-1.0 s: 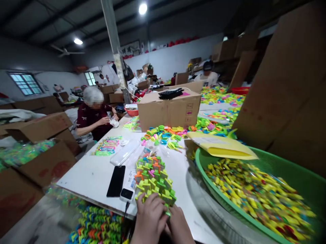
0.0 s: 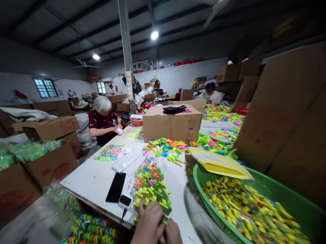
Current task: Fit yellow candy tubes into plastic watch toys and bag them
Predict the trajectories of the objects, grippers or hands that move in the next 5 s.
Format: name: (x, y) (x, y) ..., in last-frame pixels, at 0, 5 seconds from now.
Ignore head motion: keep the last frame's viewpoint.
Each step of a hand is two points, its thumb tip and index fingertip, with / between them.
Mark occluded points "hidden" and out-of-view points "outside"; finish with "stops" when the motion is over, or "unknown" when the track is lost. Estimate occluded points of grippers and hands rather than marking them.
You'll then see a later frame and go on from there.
rack of colorful watch toys: (152, 188) (149, 197)
left hand: (161, 222)/(165, 219) (143, 237)/(134, 225)
right hand: (159, 230)/(154, 224) outside

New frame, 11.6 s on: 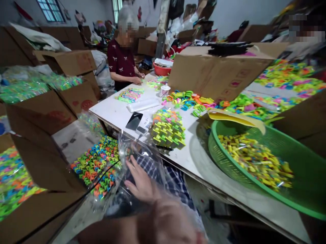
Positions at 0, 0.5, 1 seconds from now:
clear plastic bag: (143, 178) (149, 187) (178, 212)
right hand: (128, 181)/(126, 161) (135, 186)/(131, 170) (153, 197)/(175, 166)

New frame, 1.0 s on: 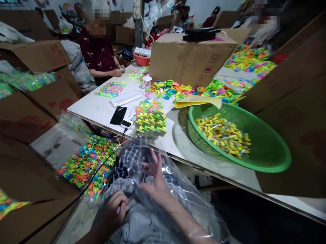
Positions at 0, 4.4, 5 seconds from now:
clear plastic bag: (160, 193) (171, 220) (121, 168)
left hand: (124, 200)/(128, 207) (161, 196)/(152, 201) (112, 127)/(105, 138)

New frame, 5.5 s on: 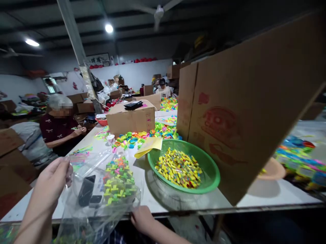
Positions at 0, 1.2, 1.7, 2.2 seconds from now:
clear plastic bag: (99, 193) (99, 165) (98, 169) (102, 171)
left hand: (72, 158)/(70, 168) (93, 158)/(94, 163) (95, 177)/(102, 168) (106, 174)/(103, 177)

